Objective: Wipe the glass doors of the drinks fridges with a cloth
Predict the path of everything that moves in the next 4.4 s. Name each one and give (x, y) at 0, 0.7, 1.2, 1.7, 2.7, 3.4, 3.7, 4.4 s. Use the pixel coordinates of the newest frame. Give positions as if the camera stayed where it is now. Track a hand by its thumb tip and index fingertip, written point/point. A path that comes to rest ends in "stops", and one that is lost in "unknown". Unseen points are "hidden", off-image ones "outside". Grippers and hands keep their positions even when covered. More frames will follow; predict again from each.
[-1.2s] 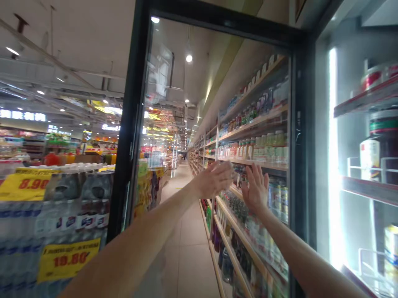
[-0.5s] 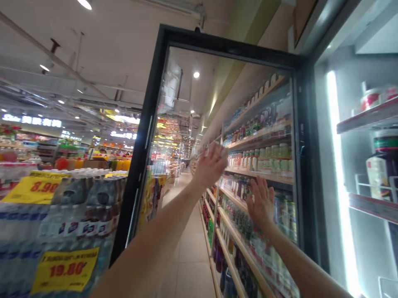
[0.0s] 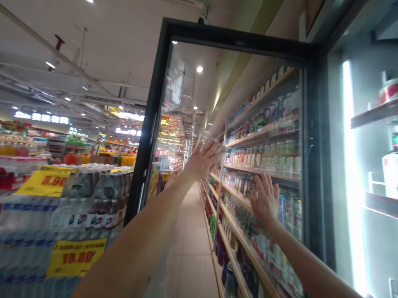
small white cloth: (213, 151) (186, 226) (179, 191) (197, 224) (187, 176) (189, 146) (202, 146) (230, 148)
left hand: (214, 157)/(217, 145) (186, 233)/(192, 217) (190, 212)/(194, 197) (191, 230)/(200, 216) (188, 183)/(191, 169) (194, 156)/(195, 143) (202, 151)/(203, 137) (227, 154)/(230, 140)

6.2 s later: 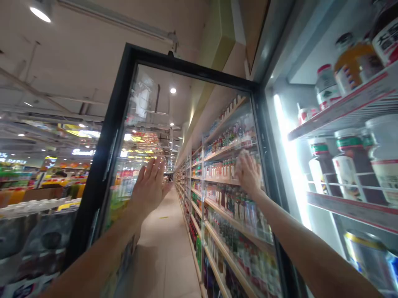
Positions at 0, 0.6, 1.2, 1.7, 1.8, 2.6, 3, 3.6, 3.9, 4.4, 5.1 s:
small white cloth: (243, 161) (224, 171) (246, 189) (212, 208) (246, 211) (242, 239) (273, 252) (252, 235) (189, 268) (204, 235) (244, 216)
left hand: (171, 182)/(165, 161) (174, 199)/(169, 178) (169, 213)/(165, 194) (168, 218)/(164, 198) (169, 218)/(164, 198) (168, 247)/(166, 227) stops
right hand: (238, 169)/(238, 159) (223, 183)/(221, 171) (239, 197)/(239, 184) (214, 224)/(210, 210) (242, 222)/(242, 208) (235, 251)/(235, 232) (260, 259)/(263, 241) (244, 249)/(246, 231) (201, 280)/(188, 266) (211, 251)/(204, 234) (240, 231)/(238, 215)

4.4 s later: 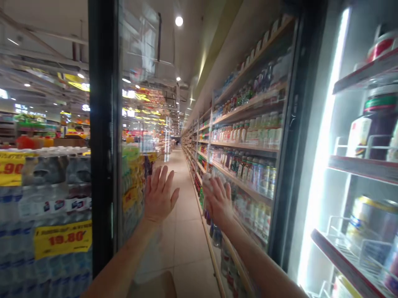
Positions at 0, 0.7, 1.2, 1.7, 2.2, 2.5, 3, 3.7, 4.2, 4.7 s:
small white cloth: (209, 183) (250, 172) (257, 168) (219, 170) (231, 164) (260, 154) (271, 141) (226, 135) (255, 108) hidden
left hand: (176, 188)/(174, 171) (177, 188)/(174, 171) (177, 188)/(174, 171) (177, 188)/(174, 171) (176, 188)/(174, 172) (176, 187)/(173, 172) (174, 187)/(173, 172) (174, 180)/(173, 163) (174, 137)/(165, 116) (175, 138)/(166, 116)
right hand: (215, 195)/(209, 183) (244, 184)/(244, 171) (251, 179)/(254, 166) (221, 182)/(216, 170) (235, 175)/(233, 161) (252, 161)/(256, 148) (261, 146)/(265, 134) (229, 146)/(225, 134) (249, 119)/(250, 107) unknown

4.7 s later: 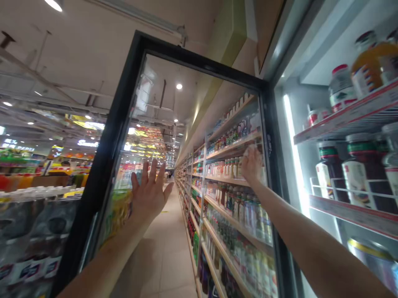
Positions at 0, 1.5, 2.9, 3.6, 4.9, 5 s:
small white cloth: hidden (205, 213) (205, 214) (151, 214) (198, 173) (168, 160)
left hand: (172, 182)/(166, 164) (211, 226)/(205, 202) (201, 223)/(202, 205) (156, 226)/(155, 210) (201, 184)/(202, 172) (177, 168)/(174, 156)

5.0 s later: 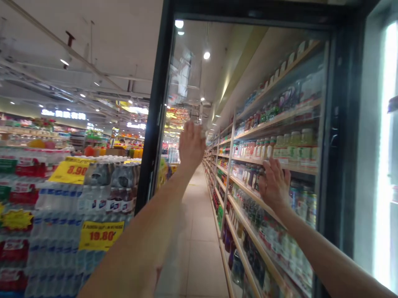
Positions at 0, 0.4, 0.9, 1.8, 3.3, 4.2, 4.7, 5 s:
small white cloth: (199, 132) (255, 158) (248, 140) (196, 128) (224, 222) (203, 172) (181, 160) (234, 182)
left hand: (209, 140)/(205, 129) (256, 166)/(261, 156) (247, 148)/(250, 137) (206, 136)/(205, 124) (218, 234)/(225, 221) (210, 182)/(208, 168) (192, 164)/(186, 151) (232, 190)/(237, 177)

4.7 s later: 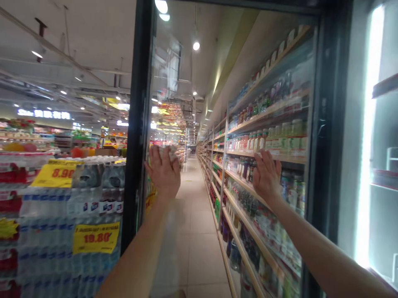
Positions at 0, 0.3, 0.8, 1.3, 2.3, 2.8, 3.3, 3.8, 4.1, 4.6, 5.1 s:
small white cloth: (170, 156) (225, 175) (253, 171) (229, 167) (195, 125) (186, 106) (210, 109) (227, 140) (173, 146) (164, 180) (162, 205)
left hand: (183, 160)/(176, 147) (224, 183)/(228, 170) (252, 182)/(258, 171) (224, 173)/(227, 159) (203, 131)/(201, 119) (197, 110)/(191, 97) (218, 115)/(217, 104) (228, 145)/(229, 133) (183, 152)/(178, 140) (173, 186)/(170, 172) (170, 214)/(172, 198)
right hand: (255, 168)/(254, 153) (255, 169)/(255, 153) (263, 171)/(261, 154) (258, 170)/(258, 154) stops

